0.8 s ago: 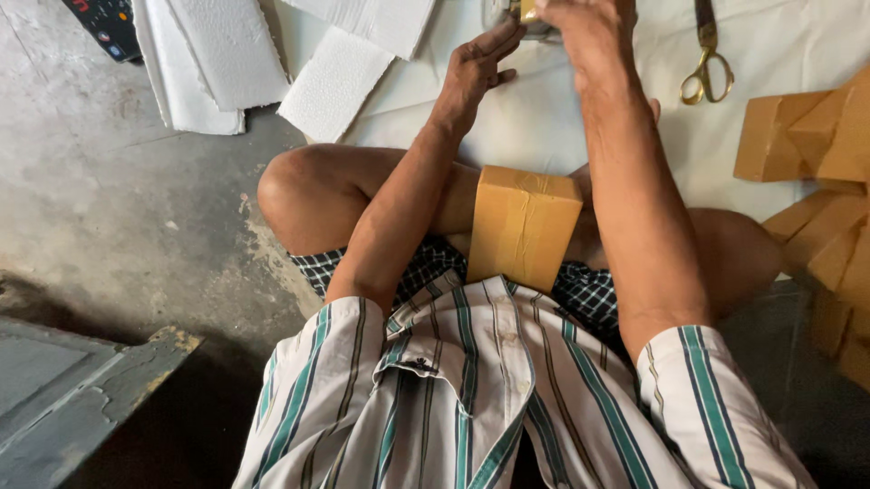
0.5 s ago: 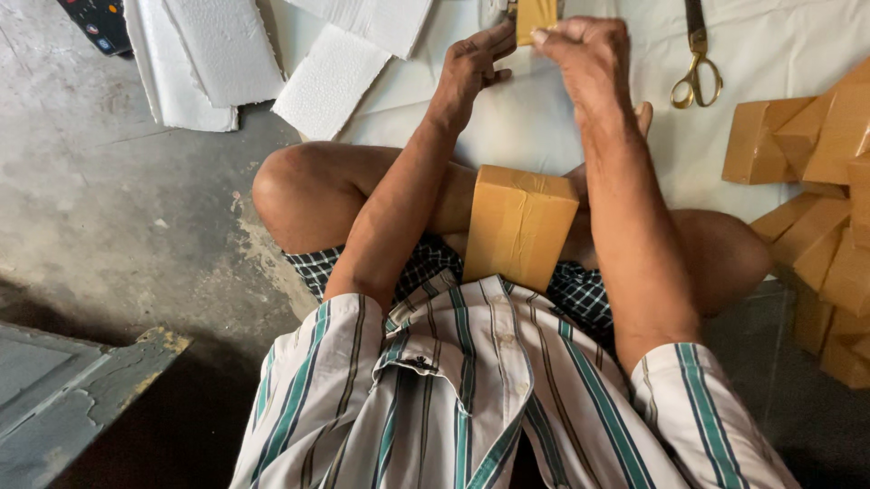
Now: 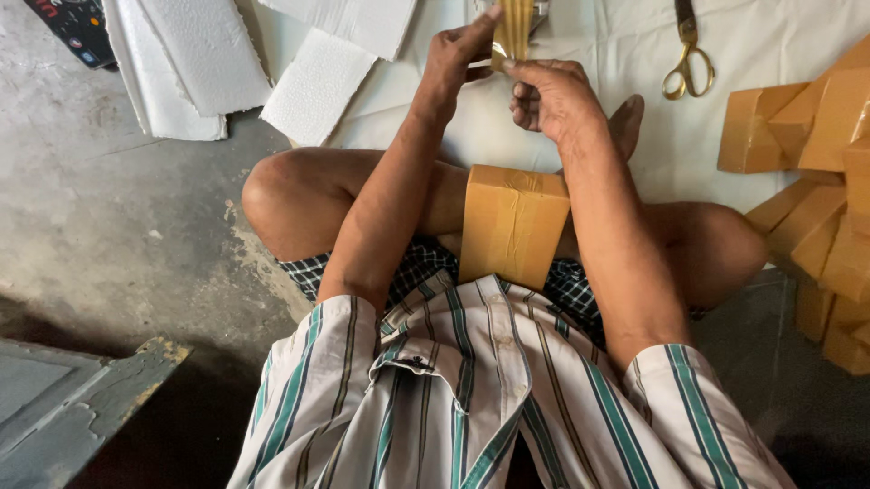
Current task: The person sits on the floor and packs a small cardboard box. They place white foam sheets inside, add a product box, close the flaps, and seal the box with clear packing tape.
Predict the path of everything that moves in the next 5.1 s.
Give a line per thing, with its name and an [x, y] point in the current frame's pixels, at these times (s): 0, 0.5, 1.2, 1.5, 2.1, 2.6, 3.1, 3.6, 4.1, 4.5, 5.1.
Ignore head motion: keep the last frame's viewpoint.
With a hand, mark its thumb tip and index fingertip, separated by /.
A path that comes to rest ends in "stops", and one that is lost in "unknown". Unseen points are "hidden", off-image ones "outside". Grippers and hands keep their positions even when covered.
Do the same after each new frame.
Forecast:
strip of brown packing tape: [514, 33] [512, 45] [509, 63] [513, 89] [585, 259] [596, 298] [561, 254] [538, 204] [532, 203] [536, 187] [540, 182]
left hand: [487, 19]/[500, 39] [514, 23]/[517, 43] [515, 43]/[502, 56] [520, 57]/[511, 72] [589, 306]/[613, 302] [601, 298]/[610, 280] [555, 242]/[560, 231] [508, 208]/[508, 193] [498, 202]/[499, 179] [505, 197]/[500, 170] [506, 192]/[504, 164]
right hand: [511, 65]/[516, 74] [509, 70]/[513, 80] [503, 93]/[509, 100] [519, 116]/[514, 119] [613, 236]/[644, 169] [607, 317]/[597, 270] [586, 264]/[565, 241] [566, 206]/[599, 171] [555, 205]/[589, 174] [561, 187]/[591, 153] [563, 183]/[602, 144]

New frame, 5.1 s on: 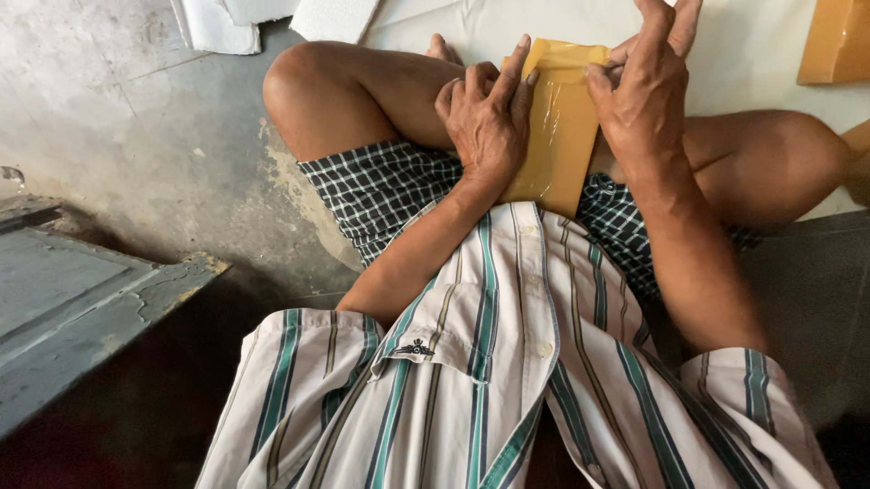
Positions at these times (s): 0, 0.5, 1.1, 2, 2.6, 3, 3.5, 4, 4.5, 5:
small brown tape-wrapped box: [555, 136] [555, 137] [551, 134] [553, 162] [571, 180] [574, 179] [556, 161] [548, 82] [592, 125] [551, 155]
left hand: [529, 82]/[525, 42] [534, 79]/[508, 45] [529, 74]/[525, 66] [536, 114]/[523, 95] [586, 217]/[562, 144] [580, 187]/[554, 144] [576, 189]/[558, 91] [486, 54]/[481, 30] [531, 135]/[522, 58] [560, 120]/[561, 73]
right hand: [595, 66]/outside [592, 79]/[678, 19] [604, 85]/[605, 78] [617, 120]/[615, 107] [574, 167]/[596, 145] [561, 77]/[588, 132] [561, 212]/[580, 143] [721, 116]/[687, 59] [662, 105]/[653, 48] [586, 114]/[564, 63]

